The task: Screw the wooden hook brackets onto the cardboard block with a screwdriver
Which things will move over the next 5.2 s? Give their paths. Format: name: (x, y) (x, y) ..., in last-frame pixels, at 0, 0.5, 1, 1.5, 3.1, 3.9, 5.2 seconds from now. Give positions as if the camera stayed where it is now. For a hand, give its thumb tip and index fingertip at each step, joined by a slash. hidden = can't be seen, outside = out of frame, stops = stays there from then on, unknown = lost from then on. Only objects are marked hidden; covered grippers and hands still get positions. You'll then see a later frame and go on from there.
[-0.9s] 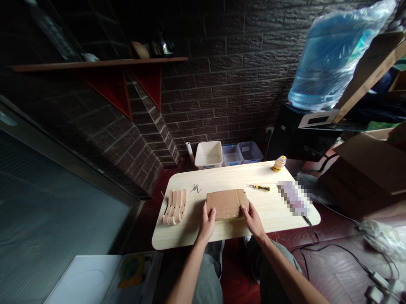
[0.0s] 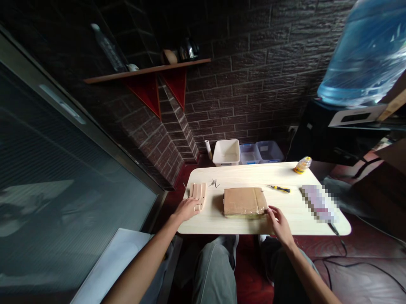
taped cardboard block: (244, 202) (243, 200) (247, 199) (246, 198) (250, 188) stops
wooden hook bracket: (202, 197) (208, 185) (213, 193) (222, 191) (260, 193) (255, 185) (256, 188)
left hand: (202, 207)/(202, 202) (205, 203)/(207, 199) (209, 214)/(211, 212) (209, 212)/(213, 212) (248, 208)/(243, 191) (243, 186)/(243, 182) (243, 193)/(244, 188)
right hand: (268, 210)/(268, 207) (263, 209)/(263, 204) (273, 184)/(273, 181) (254, 196)/(256, 187) (262, 193)/(261, 189) (259, 182)/(258, 186) (263, 184)/(261, 187)

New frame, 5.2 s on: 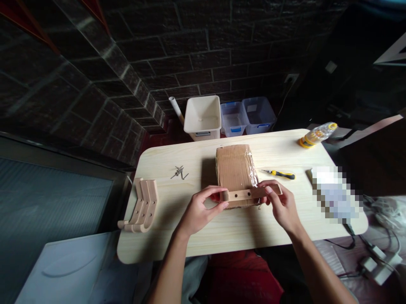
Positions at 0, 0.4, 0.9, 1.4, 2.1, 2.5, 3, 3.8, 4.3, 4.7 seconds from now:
left hand: (226, 204)/(227, 192) (226, 205)/(226, 193) (227, 207)/(225, 189) (227, 204)/(227, 192) (227, 204)/(227, 193) (219, 205)/(217, 187) (222, 206)/(222, 193) (175, 157)/(171, 152) (182, 155)/(179, 153) (206, 171)/(206, 165)
right hand: (263, 187)/(258, 188) (264, 188)/(259, 191) (265, 188)/(260, 190) (266, 186)/(260, 188) (261, 188)/(258, 190) (283, 185)/(270, 182) (272, 185)/(263, 190) (305, 177)/(279, 178) (292, 173)/(285, 176) (273, 175)/(272, 171)

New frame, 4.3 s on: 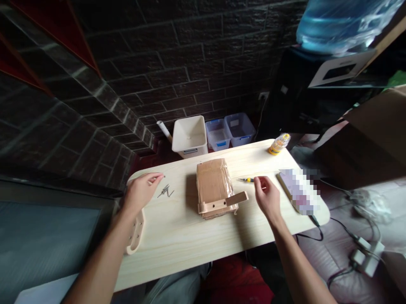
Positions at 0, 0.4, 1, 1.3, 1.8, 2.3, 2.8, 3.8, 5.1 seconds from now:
yellow and black screwdriver: (252, 180) (250, 180) (255, 168) (221, 196) (215, 209) (215, 213) (226, 208) (225, 216) (224, 230)
metal screw: hidden (180, 189) (183, 193) (183, 199) (189, 210) (191, 213) (184, 210) (191, 222) (191, 229)
left hand: (165, 175)/(162, 173) (181, 186)/(184, 181) (182, 195)/(182, 190) (180, 201)/(183, 200) (195, 213)/(198, 203) (199, 214)/(203, 211) (189, 213)/(184, 211) (191, 224)/(186, 221) (196, 233)/(192, 229)
right hand: (256, 179)/(254, 182) (246, 183)/(246, 179) (256, 159)/(246, 161) (215, 198)/(210, 197) (208, 216)/(198, 207) (210, 220)/(199, 210) (219, 214)/(210, 206) (215, 222)/(209, 218) (215, 236)/(207, 230)

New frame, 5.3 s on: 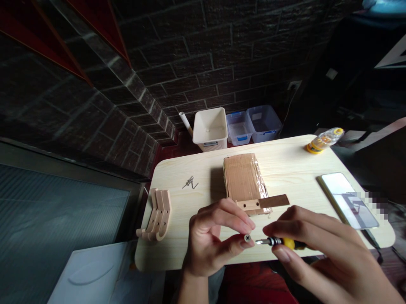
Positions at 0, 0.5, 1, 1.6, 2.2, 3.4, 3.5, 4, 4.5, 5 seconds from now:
yellow and black screwdriver: (287, 243) (288, 235) (288, 205) (294, 190) (291, 194) (288, 194) stops
metal screw: (247, 238) (241, 215) (246, 204) (247, 202) (247, 201) (246, 206) stops
left hand: (256, 244)/(251, 238) (240, 221)/(245, 209) (245, 208)/(249, 207) (246, 204)/(250, 203) (246, 204)/(248, 199) (243, 207)/(246, 206) stops
right hand: (277, 253)/(270, 244) (277, 241)/(268, 233) (273, 208)/(270, 208) (278, 194)/(287, 194) (278, 198)/(292, 205) (276, 199)/(291, 207) (276, 197)/(291, 206) (277, 200)/(292, 206) (275, 199)/(290, 207) (274, 198)/(289, 207)

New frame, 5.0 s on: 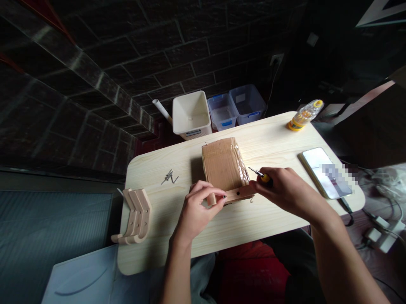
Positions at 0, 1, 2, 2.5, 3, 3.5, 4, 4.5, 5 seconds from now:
wooden hook bracket: (238, 193) (237, 194) (236, 193) (236, 194) (236, 194) (236, 194) (252, 191) (250, 187) (250, 187)
yellow and black screwdriver: (265, 177) (265, 179) (265, 177) (265, 179) (264, 178) (274, 171) (230, 199) stops
right hand: (252, 184)/(267, 191) (252, 186)/(266, 192) (252, 184)/(266, 191) (250, 187)/(267, 193) (251, 186)/(264, 192) (250, 181)/(263, 179) (223, 199)/(224, 201) (221, 197)/(225, 202) (220, 199)/(219, 202)

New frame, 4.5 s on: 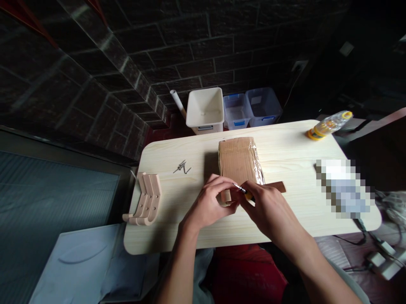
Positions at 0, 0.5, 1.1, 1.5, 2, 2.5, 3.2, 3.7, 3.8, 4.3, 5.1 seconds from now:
wooden hook bracket: (270, 187) (269, 188) (269, 190) (269, 190) (268, 191) (267, 191) (247, 196) (246, 194) (246, 193) (228, 196) (243, 191)
yellow and black screwdriver: (248, 195) (245, 196) (244, 200) (243, 200) (242, 201) (242, 202) (244, 200) (244, 201) (242, 198) (239, 196) (261, 187)
right hand: (239, 193)/(241, 198) (237, 195)/(235, 197) (239, 198)/(233, 196) (241, 198)/(238, 199) (241, 198)/(236, 197) (241, 198)/(233, 197) (239, 200)/(234, 195) (240, 201)/(237, 198) (237, 198)/(234, 195) (238, 197)/(236, 193) (252, 186)/(247, 184)

